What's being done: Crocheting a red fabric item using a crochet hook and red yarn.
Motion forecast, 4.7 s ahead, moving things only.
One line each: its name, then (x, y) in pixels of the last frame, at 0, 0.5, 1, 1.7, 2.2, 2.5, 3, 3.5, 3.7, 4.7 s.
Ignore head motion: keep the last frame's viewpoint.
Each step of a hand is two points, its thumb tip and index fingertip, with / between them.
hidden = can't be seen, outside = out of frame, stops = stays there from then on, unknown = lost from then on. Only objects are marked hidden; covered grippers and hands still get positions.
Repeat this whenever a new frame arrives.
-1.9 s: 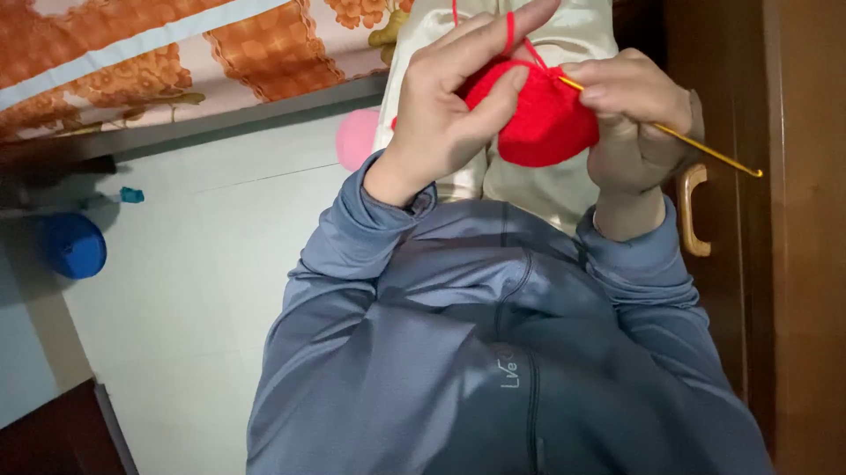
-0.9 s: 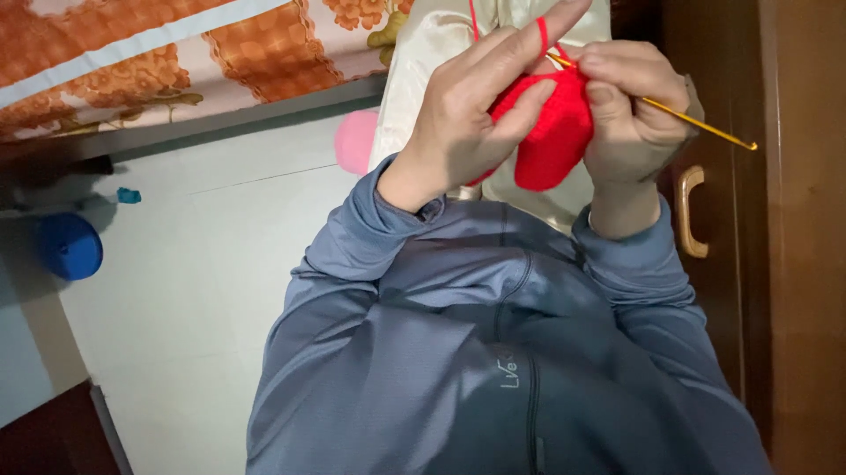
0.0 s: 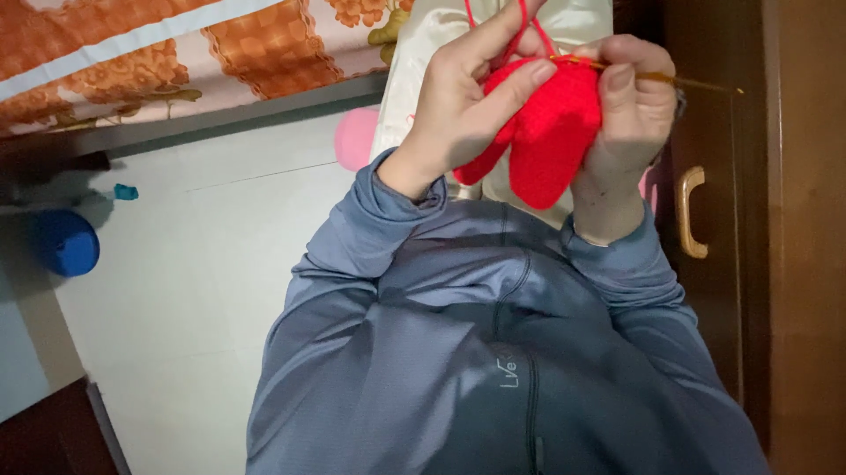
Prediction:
red crocheted fabric piece with its yarn: (545, 129) (527, 142) (515, 148) (549, 131) (568, 125) (557, 135) (562, 132) (546, 124) (536, 153) (564, 135)
gold metal crochet hook: (648, 75) (675, 95) (686, 124) (660, 88) (671, 75) (669, 64) (699, 70) (625, 142) (632, 140) (678, 85)
left hand: (546, 63)/(554, 22) (543, 82)/outside (533, 101)/(571, 11) (566, 80)/(577, 1) (523, 67)/(572, 14) (542, 69)/outside (536, 68)/outside (548, 71)/outside (557, 70)/(573, 2) (545, 71)/(572, 20)
right hand: (617, 66)/(607, 52) (609, 81)/(599, 70) (605, 104)/(594, 101) (606, 79)/(599, 67) (628, 61)/(612, 51) (634, 55)/(610, 55) (629, 66)/(614, 70) (590, 91)/(573, 67) (602, 105)/(592, 99) (628, 74)/(616, 68)

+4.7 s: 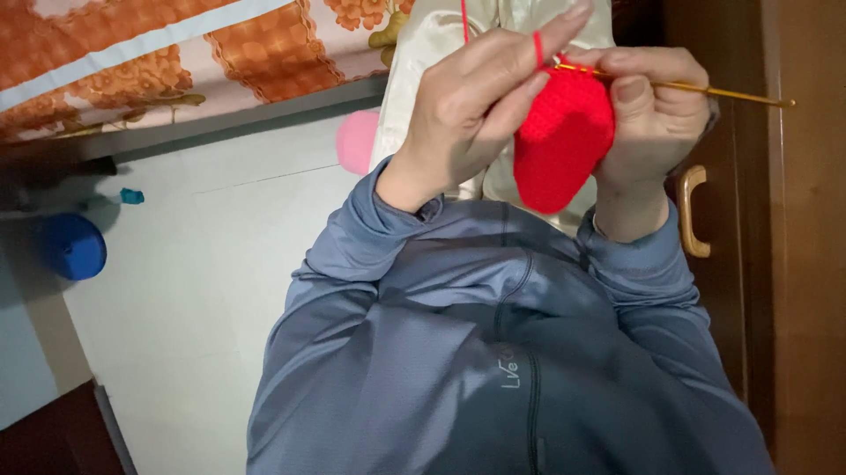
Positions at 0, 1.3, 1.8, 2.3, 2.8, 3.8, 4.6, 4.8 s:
red crocheted fabric piece with its yarn: (560, 136) (544, 140) (514, 152) (529, 142) (550, 138) (555, 137) (551, 129) (549, 117)
gold metal crochet hook: (674, 84) (673, 113) (692, 114) (678, 70) (654, 83) (692, 71) (692, 91) (646, 119)
left hand: (540, 72)/(566, 21) (558, 92)/outside (537, 100)/(569, 9) (549, 98)/(581, 9) (562, 85)/(579, 11) (534, 71)/(554, 6) (536, 61)/(560, 10) (540, 56)/(559, 12)
right hand: (623, 74)/(612, 69) (613, 101)/(602, 78) (617, 94)/(605, 78) (628, 78)/(617, 65) (596, 73)/(579, 67) (629, 75)/(614, 71) (610, 74)/(589, 72) (595, 85)/(578, 69)

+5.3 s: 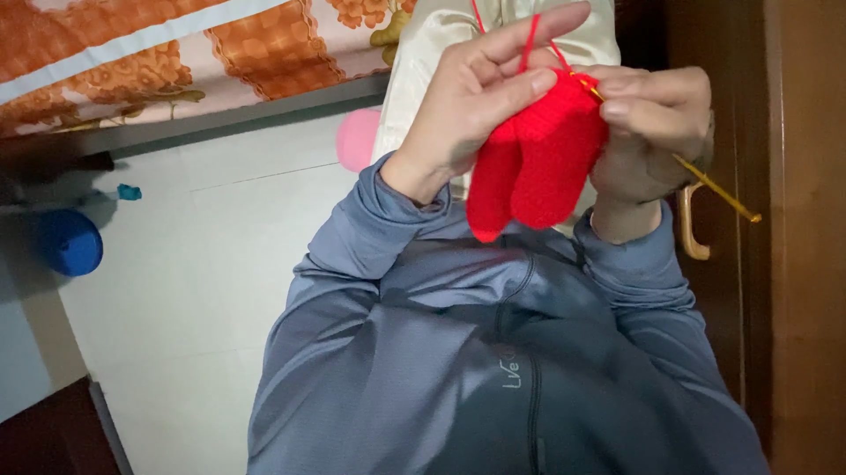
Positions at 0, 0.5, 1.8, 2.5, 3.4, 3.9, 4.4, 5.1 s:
red crocheted fabric piece with its yarn: (542, 148) (561, 124) (575, 144) (568, 136) (553, 136) (529, 150) (529, 144) (549, 139)
gold metal crochet hook: (668, 150) (700, 81) (691, 90) (645, 55) (683, 106) (687, 116) (685, 70) (626, 76)
left hand: (555, 77)/(572, 13) (539, 62)/(579, 30) (569, 97)/outside (559, 75)/(550, 5) (554, 90)/outside (542, 102)/(553, 4) (542, 99)/(575, 12) (551, 72)/(552, 11)
right hand: (622, 117)/(614, 113) (654, 80)/(635, 76) (646, 85)/(629, 75) (651, 52)/(641, 25) (610, 89)/(600, 73) (595, 92)/(593, 100) (626, 76)/(611, 82) (593, 82)/(583, 41)

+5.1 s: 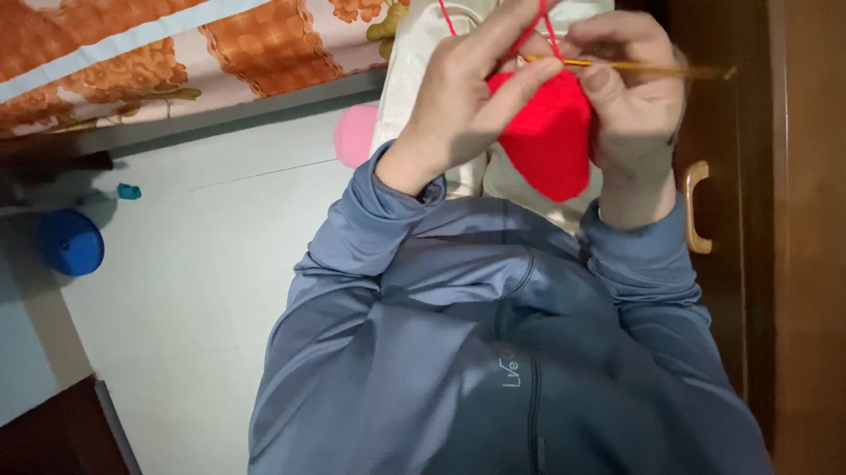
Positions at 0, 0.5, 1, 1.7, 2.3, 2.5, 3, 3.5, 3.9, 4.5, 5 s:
red crocheted fabric piece with its yarn: (549, 132) (541, 155) (548, 96) (542, 93) (523, 102) (533, 103) (539, 139) (550, 143) (572, 142) (545, 146) (543, 147)
gold metal crochet hook: (628, 66) (612, 93) (617, 29) (598, 23) (585, 31) (579, 31) (623, 77) (626, 66) (638, 57) (673, 73) (694, 68)
left hand: (550, 63)/outside (534, 66)/(573, 17) (500, 31)/(538, 13) (480, 26)/(504, 9) (457, 27)/(487, 11) (457, 30)/(488, 10) (520, 59)/(556, 18) (500, 38)/(519, 15) (553, 133)/(542, 19) (538, 86)/outside (534, 84)/outside
right hand: (593, 73)/(583, 30) (589, 101)/(521, 111) (589, 65)/(624, 37) (625, 39)/(633, 15) (593, 40)/(595, 10) (618, 30)/(614, 32) (587, 75)/(569, 59) (602, 66)/(582, 58) (628, 55)/(605, 47) (611, 82)/(620, 70) (625, 77)/(633, 60)

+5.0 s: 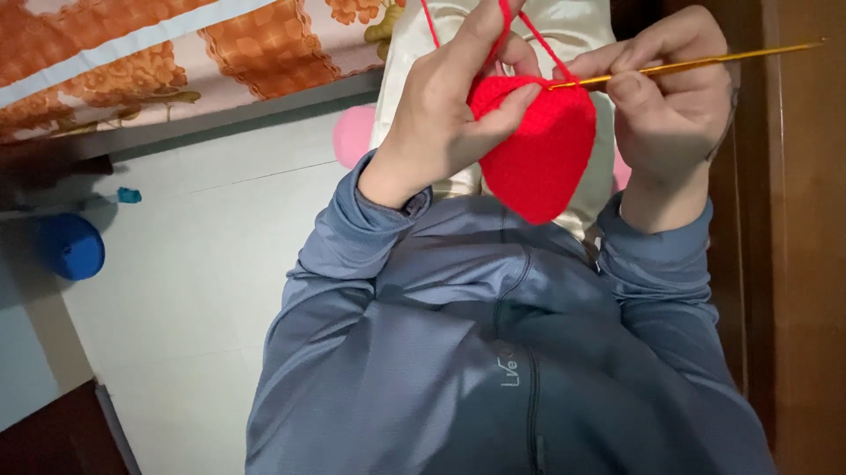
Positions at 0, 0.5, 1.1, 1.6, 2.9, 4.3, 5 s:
red crocheted fabric piece with its yarn: (539, 145) (544, 136) (533, 146) (546, 129) (523, 130) (506, 153) (546, 127)
gold metal crochet hook: (687, 65) (684, 100) (636, 136) (684, 91) (655, 72) (695, 64) (660, 56)
left hand: (530, 83)/outside (522, 68)/(542, 7) (548, 75)/outside (539, 65)/outside (554, 73)/(528, 36) (525, 90)/outside (551, 72)/outside
right hand: (620, 74)/(627, 58) (597, 78)/(586, 75) (592, 98)/(589, 95) (645, 79)/(642, 76) (611, 68)/(608, 48) (622, 62)/(605, 64) (601, 44)/(589, 44)

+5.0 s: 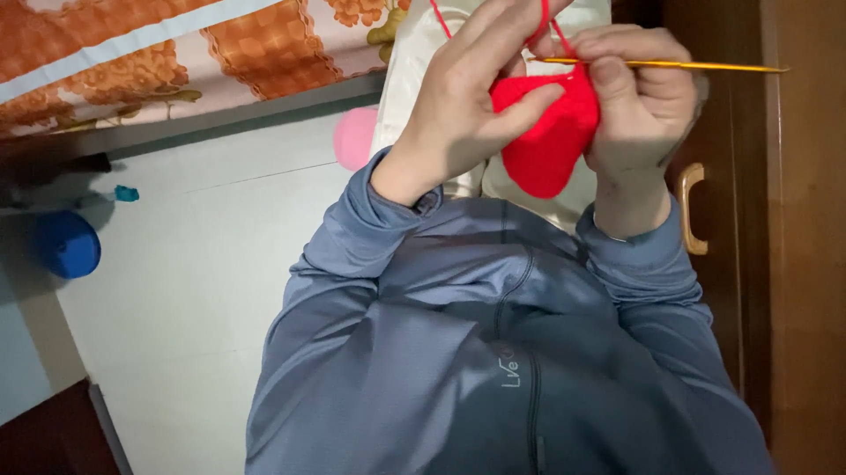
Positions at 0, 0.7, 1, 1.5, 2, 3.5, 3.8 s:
red crocheted fabric piece with its yarn: (547, 132) (547, 133) (549, 129) (542, 113) (543, 128) (555, 124) (530, 133)
gold metal crochet hook: (661, 65) (694, 48) (698, 60) (614, 126) (680, 128) (668, 71) (681, 82)
left hand: (553, 78)/outside (534, 72)/outside (533, 68)/outside (552, 62)/(545, 7) (540, 63)/(553, 10) (549, 52)/(547, 38) (556, 90)/(540, 21)
right hand: (603, 51)/(591, 51) (643, 53)/(629, 51) (637, 57)/(625, 52) (588, 78)/(583, 67) (632, 100)/(610, 98) (639, 65)/(626, 51) (627, 76)/(615, 56)

